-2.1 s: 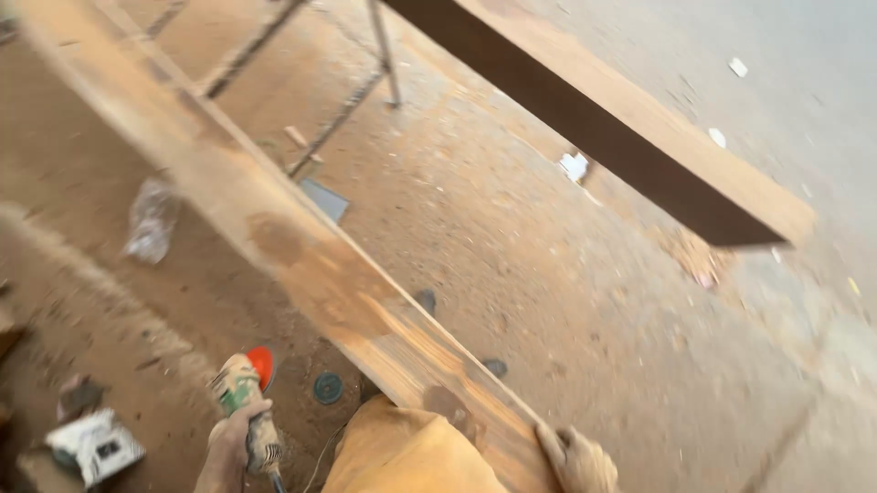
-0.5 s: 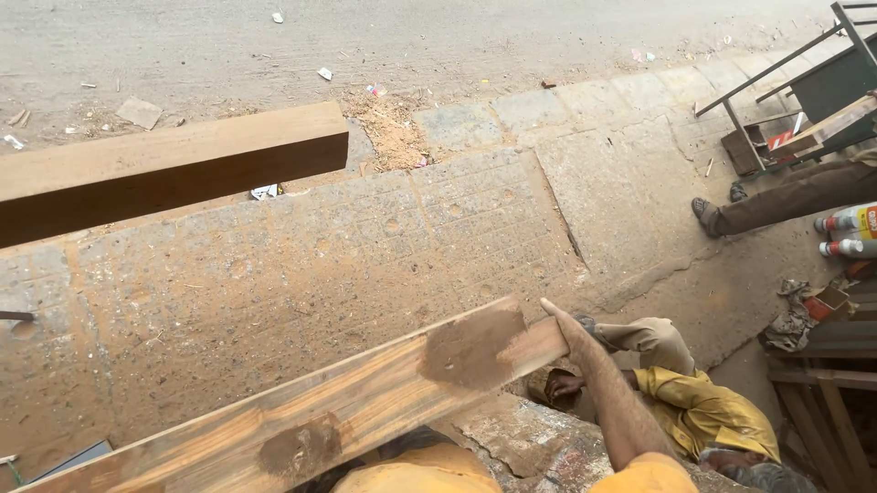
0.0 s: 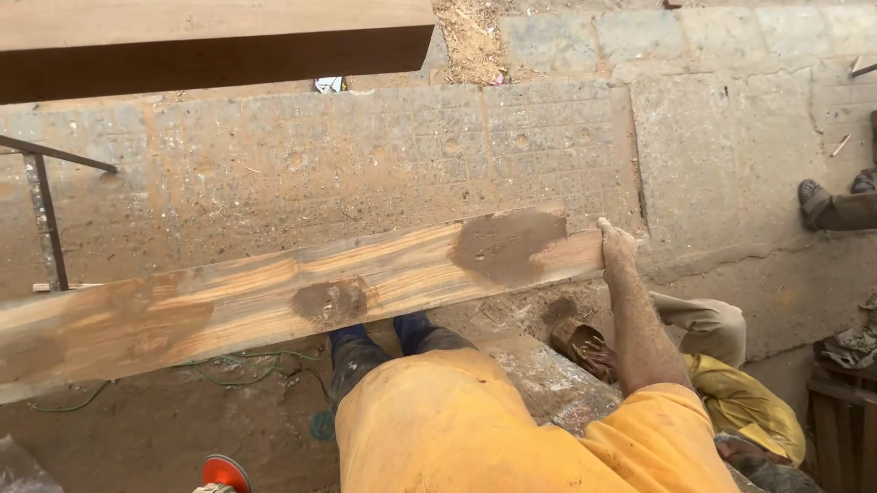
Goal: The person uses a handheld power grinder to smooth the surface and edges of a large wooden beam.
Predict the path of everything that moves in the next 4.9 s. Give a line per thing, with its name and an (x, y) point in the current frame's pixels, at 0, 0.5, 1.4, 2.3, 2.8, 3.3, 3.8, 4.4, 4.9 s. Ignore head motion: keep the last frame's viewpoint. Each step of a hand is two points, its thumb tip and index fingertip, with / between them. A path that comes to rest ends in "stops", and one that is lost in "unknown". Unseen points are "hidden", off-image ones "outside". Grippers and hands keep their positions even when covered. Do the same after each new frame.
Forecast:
angle grinder with orange disc: hidden hidden (357, 342) (409, 327) (534, 321) (530, 308) (532, 297) (517, 304) (508, 295)
long wooden plank with filler patches: (281, 297) (259, 307) (135, 357) (135, 357) (254, 321) (283, 325) (296, 316) stops
right hand: (598, 221)/(598, 235) (584, 237)/(599, 231) (331, 407)/(336, 379) (404, 337)/(404, 311) (521, 328)/(534, 306) (511, 313)/(529, 300) (514, 304)/(530, 293) (499, 316)/(518, 302) (493, 310)/(512, 295)

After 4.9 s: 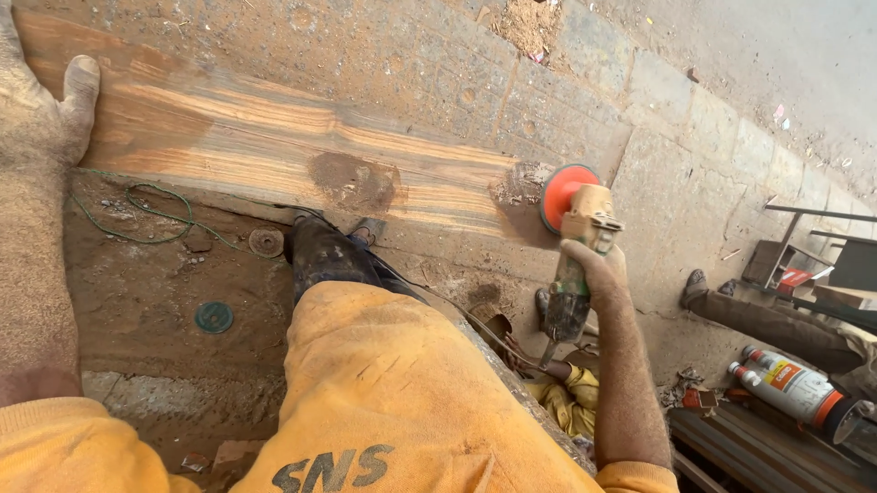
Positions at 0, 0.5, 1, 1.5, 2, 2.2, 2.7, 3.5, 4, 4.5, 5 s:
angle grinder with orange disc: (580, 242) (569, 274) (571, 285) (602, 276) (593, 278) (594, 281) (603, 280) (595, 285) (606, 284) (583, 278) (602, 281)
long wooden plank with filler patches: (285, 142) (293, 179) (308, 200) (308, 200) (308, 197) (306, 195) (303, 190) stops
left hand: (90, 86)/(20, 28) (179, 73)/(130, 62) (345, 126)/(306, 137) stops
right hand: (566, 249)/(576, 244) (556, 277)/(568, 274) (563, 283)/(574, 278) (594, 270)/(596, 272) (588, 275)/(593, 277) (587, 278)/(591, 280) (595, 276)/(598, 280) (590, 279)/(596, 283) (596, 278)/(600, 283) (573, 280)/(585, 282) (584, 279)/(592, 283)

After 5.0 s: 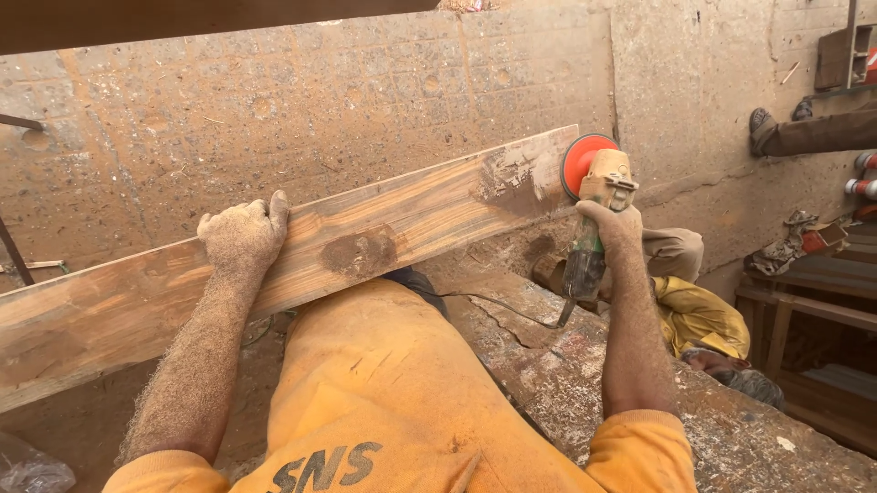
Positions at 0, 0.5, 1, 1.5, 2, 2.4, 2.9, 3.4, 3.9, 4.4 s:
angle grinder with orange disc: (598, 203) (547, 204) (554, 198) (547, 214) (554, 221) (548, 220) (556, 224) (541, 232) (563, 217) (555, 240)
right hand: (577, 211)/(591, 208) (535, 214)/(552, 205) (537, 210)/(554, 205) (533, 228)/(554, 219) (539, 234)/(557, 225) (530, 233)/(548, 226) (535, 236)/(555, 228) (528, 246)/(547, 236) (545, 235)/(561, 229) (537, 253)/(556, 243)

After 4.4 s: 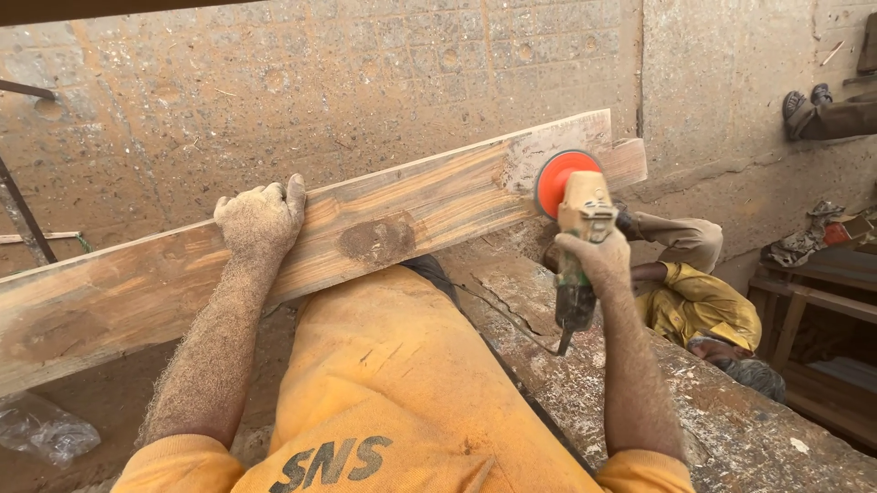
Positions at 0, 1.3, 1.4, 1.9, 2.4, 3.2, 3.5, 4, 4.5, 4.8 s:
angle grinder with orange disc: (580, 229) (613, 181) (619, 183) (605, 203) (590, 250) (565, 262) (612, 247) (586, 240) (609, 234) (563, 268)
right hand: (560, 242)/(580, 231) (592, 193)/(607, 188) (596, 193)/(610, 190) (582, 216)/(599, 209) (572, 263)/(590, 256) (556, 276)/(575, 268) (589, 257)/(607, 252) (571, 254)/(592, 246) (589, 247)/(605, 242) (544, 287)/(565, 273)

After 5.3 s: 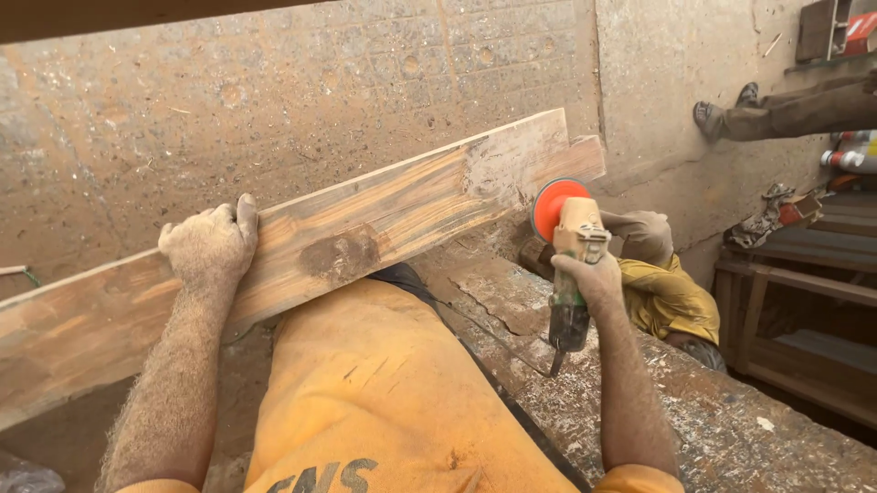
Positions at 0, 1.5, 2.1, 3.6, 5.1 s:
angle grinder with orange disc: (574, 249) (569, 223) (521, 239) (494, 259) (404, 290)
long wooden plank with filler patches: (285, 256) (279, 251) (308, 245) (100, 316) (100, 316)
left hand: (245, 195)/(228, 225) (241, 190)/(226, 214) (237, 254)/(174, 248) (392, 331)/(373, 320) (456, 357)/(437, 309)
right hand: (561, 259)/(577, 253) (553, 237)/(574, 220) (522, 274)/(521, 240) (495, 297)/(491, 251) (405, 333)/(405, 274)

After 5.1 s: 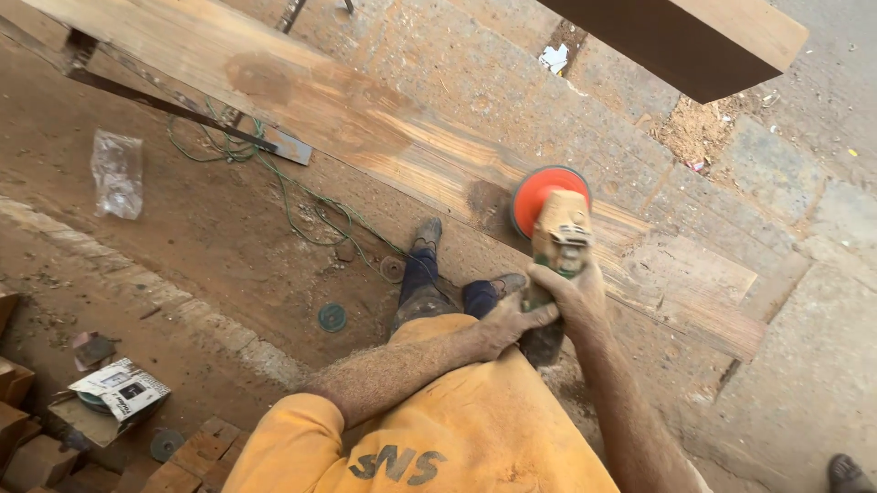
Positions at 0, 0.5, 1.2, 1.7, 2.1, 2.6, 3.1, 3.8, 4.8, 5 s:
angle grinder with orange disc: (555, 249) (501, 191) (472, 208) (653, 306) (557, 246) (607, 278) (650, 296) (628, 290) (666, 294) (596, 271)
left hand: (554, 312)/(550, 298) (502, 248)/(508, 264) (477, 241)/(489, 259) (634, 332)/(616, 340) (560, 292)/(556, 303) (601, 323)/(587, 334) (632, 331)/(614, 342) (623, 328)/(607, 340) (652, 326)/(629, 340) (591, 311)/(582, 328)
right hand: (533, 270)/(558, 249) (477, 208)/(511, 199) (459, 209)/(463, 205) (635, 300)/(629, 294) (544, 265)/(553, 250) (591, 284)/(594, 278) (632, 296)/(631, 291) (619, 296)/(620, 291) (653, 289)/(648, 288) (584, 277)/(589, 275)

